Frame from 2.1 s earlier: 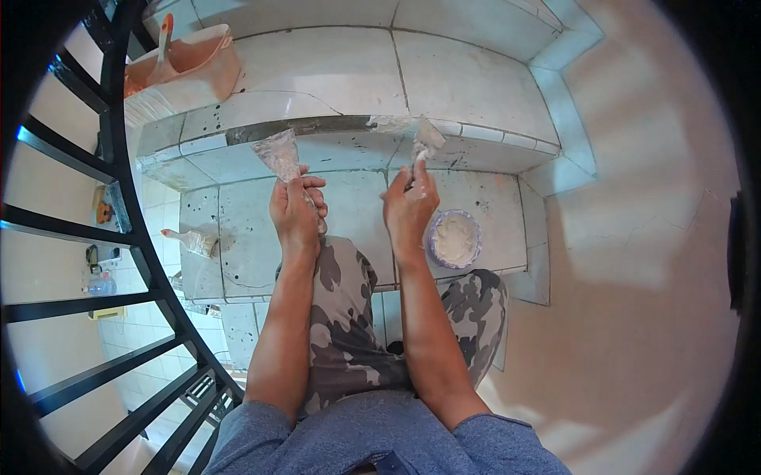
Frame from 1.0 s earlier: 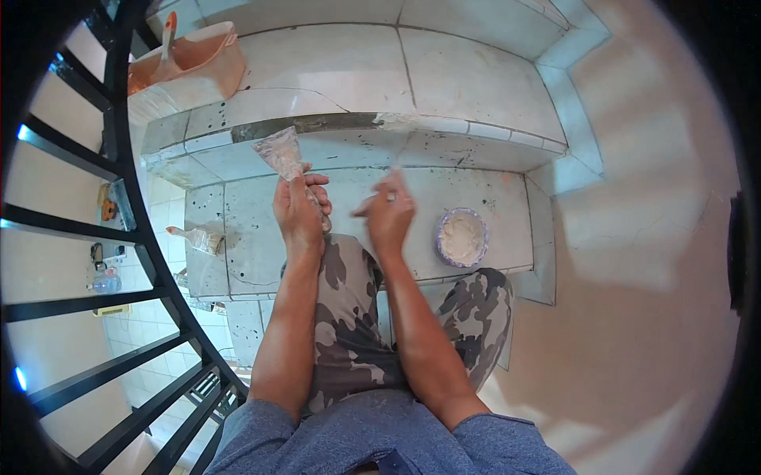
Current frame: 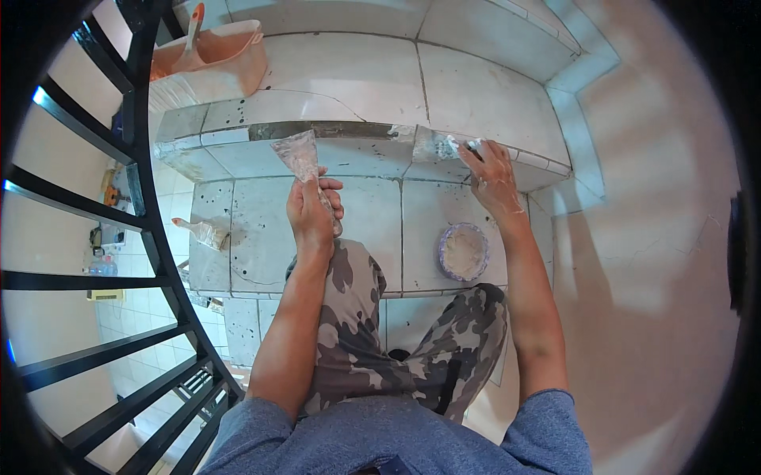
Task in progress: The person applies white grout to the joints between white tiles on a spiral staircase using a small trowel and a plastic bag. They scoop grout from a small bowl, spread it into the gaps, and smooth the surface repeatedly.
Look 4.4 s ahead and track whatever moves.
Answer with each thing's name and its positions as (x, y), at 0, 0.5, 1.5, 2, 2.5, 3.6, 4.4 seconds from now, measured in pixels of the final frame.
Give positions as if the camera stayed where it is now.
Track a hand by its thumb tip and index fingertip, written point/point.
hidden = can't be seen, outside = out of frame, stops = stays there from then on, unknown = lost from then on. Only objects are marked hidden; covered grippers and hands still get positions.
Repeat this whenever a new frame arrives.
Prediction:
putty knife with wooden handle: (452, 147) (487, 149) (494, 143) (459, 118) (488, 162) (425, 178) (416, 165)
right hand: (478, 167)/(457, 145) (504, 173)/(489, 150) (517, 162)/(493, 144) (493, 130)/(464, 118) (483, 187)/(491, 159) (415, 198)/(423, 180) (406, 169)/(399, 179)

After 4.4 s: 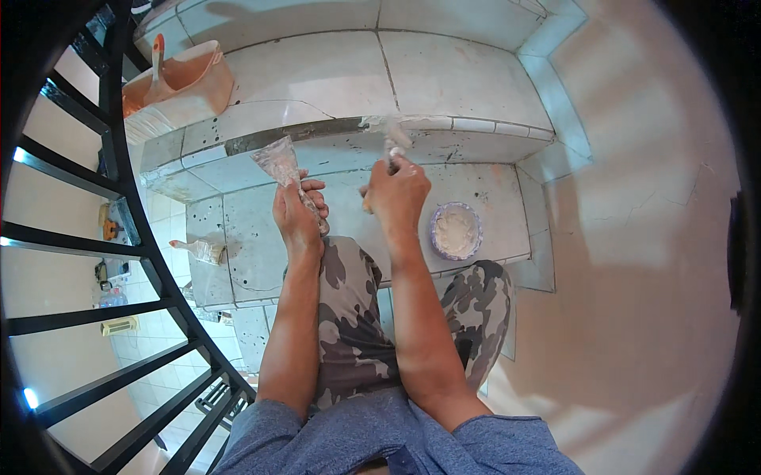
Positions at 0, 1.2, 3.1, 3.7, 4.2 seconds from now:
putty knife with grout-crusted grey handle: (288, 179) (280, 182) (427, 201) (429, 206) (422, 211)
putty knife with wooden handle: (392, 154) (392, 161) (458, 238) (465, 237) (463, 243)
left hand: (290, 179)/(305, 174) (281, 184)/(297, 177) (437, 219)/(431, 216) (436, 222)/(427, 221) (430, 225)/(425, 224)
right hand: (382, 160)/(378, 171) (386, 164)/(384, 163) (466, 260)/(463, 249) (479, 259)/(467, 245) (475, 263)/(468, 251)

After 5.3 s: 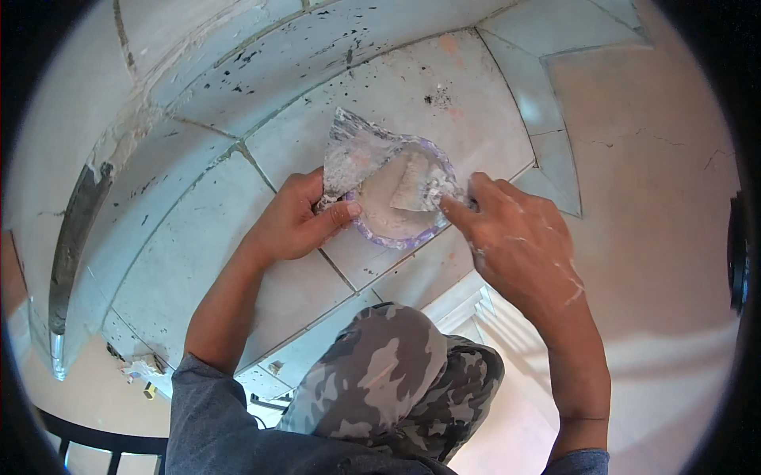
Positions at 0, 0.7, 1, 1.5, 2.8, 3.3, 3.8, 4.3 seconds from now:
putty knife with grout-crusted grey handle: (335, 186) (327, 179) (327, 167) (336, 163) (332, 163) stops
putty knife with wooden handle: (442, 192) (433, 217) (430, 214) (435, 207) (412, 218) (422, 223) (420, 219) (455, 228)
left hand: (357, 207)/(361, 192) (349, 201)/(351, 191) (350, 190)/(348, 180) (358, 187)/(356, 179) (357, 184)/(354, 176) (357, 184)/(353, 181) (361, 182)/(360, 176) (352, 182)/(351, 188)
right hand: (476, 229)/(457, 208) (461, 254)/(444, 226) (450, 252)/(433, 223) (460, 234)/(442, 217) (421, 259)/(415, 227) (432, 260)/(423, 230) (431, 255)/(422, 227) (447, 254)/(466, 221)

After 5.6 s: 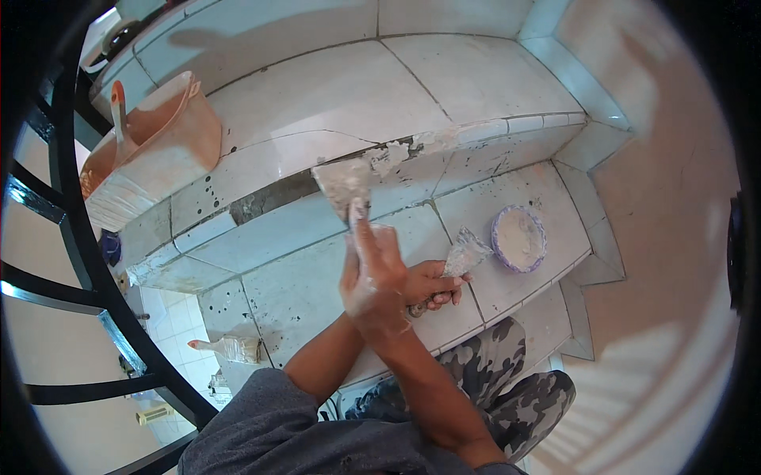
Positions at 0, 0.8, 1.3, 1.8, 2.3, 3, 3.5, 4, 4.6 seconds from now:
putty knife with grout-crusted grey handle: (452, 268) (454, 266) (459, 266) (465, 272) (470, 278) hidden hidden (470, 280) (471, 283)
putty knife with wooden handle: (356, 209) (379, 211) (386, 210) (451, 218) (409, 242) (411, 221) (429, 205) (409, 201) (405, 223)
left hand: (461, 282)/(471, 281) (460, 282)/(470, 279) (461, 283)/(472, 281) (456, 277)/(458, 262) (446, 302)/(448, 295) (449, 303)/(456, 297) (456, 292)/(462, 291) (448, 297)/(458, 288) (449, 294)/(459, 289)
right hand: (357, 243)/(362, 209) (377, 233)/(385, 214) (376, 237)/(380, 217) (462, 227)/(445, 210) (420, 239)/(404, 236) (421, 221)/(407, 221) (434, 231)/(435, 208) (412, 225)/(407, 199) (412, 251)/(404, 225)

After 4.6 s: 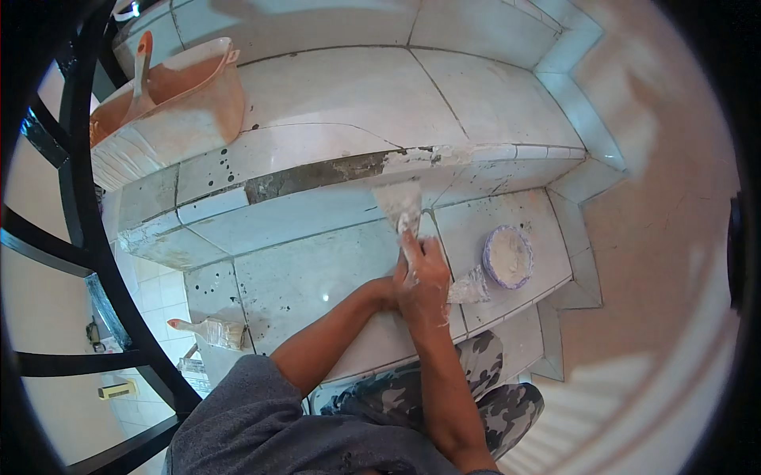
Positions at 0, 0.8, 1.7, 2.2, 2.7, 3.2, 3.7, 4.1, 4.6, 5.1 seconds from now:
putty knife with grout-crusted grey handle: (458, 291) (465, 291) (467, 289) (454, 296) (454, 295) (455, 294) (463, 291) (465, 293) (470, 301) (479, 324)
putty knife with wooden handle: (407, 226) (435, 186) (430, 190) (432, 144) (439, 186) (422, 216) (426, 214) (424, 215) (550, 295) (537, 328)
left hand: (436, 300)/(445, 296) (441, 299)/(451, 290) (442, 300)/(448, 296) (450, 298)/(454, 303) (449, 300)/(453, 304) (434, 306)/(445, 299) (433, 310)/(444, 302) (435, 305)/(446, 297) (467, 295)/(466, 305) (482, 317)/(478, 326)
right hand: (409, 253)/(406, 228) (433, 218)/(441, 189) (428, 234)/(431, 197) (469, 152)/(454, 138) (445, 224)/(438, 193) (416, 251)/(422, 220) (428, 244)/(429, 220) (429, 244)/(429, 225) (543, 309)/(557, 298) (539, 343)/(543, 330)

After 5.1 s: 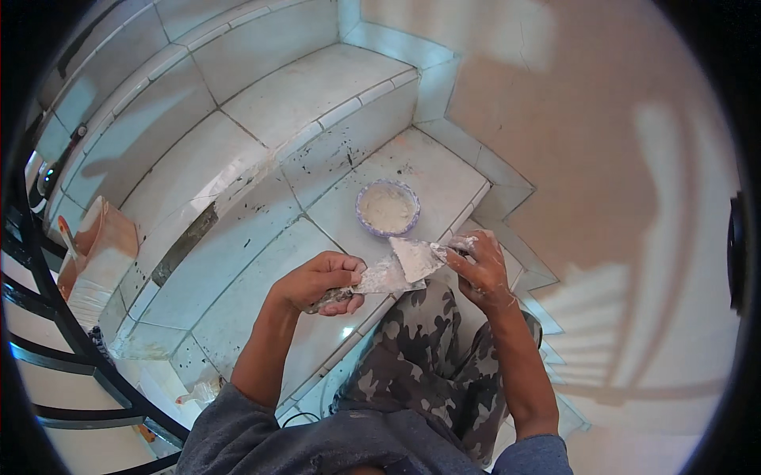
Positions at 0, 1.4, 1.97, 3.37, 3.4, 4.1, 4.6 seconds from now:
putty knife with grout-crusted grey handle: (361, 284) (353, 259) (366, 261) (256, 288) stops
putty knife with wooden handle: (440, 254) (457, 262) (413, 289) (287, 200) (285, 199) (278, 202) (293, 204)
left hand: (359, 276)/(364, 286) (342, 257)/(346, 270) (349, 272)/(358, 262) (250, 288)/(261, 294) stops
right hand: (459, 266)/(442, 253) (462, 266)/(460, 257) (417, 298)/(405, 293) (293, 226)/(288, 203) (291, 226)/(284, 203) (290, 226)/(276, 204) (303, 226)/(292, 206)

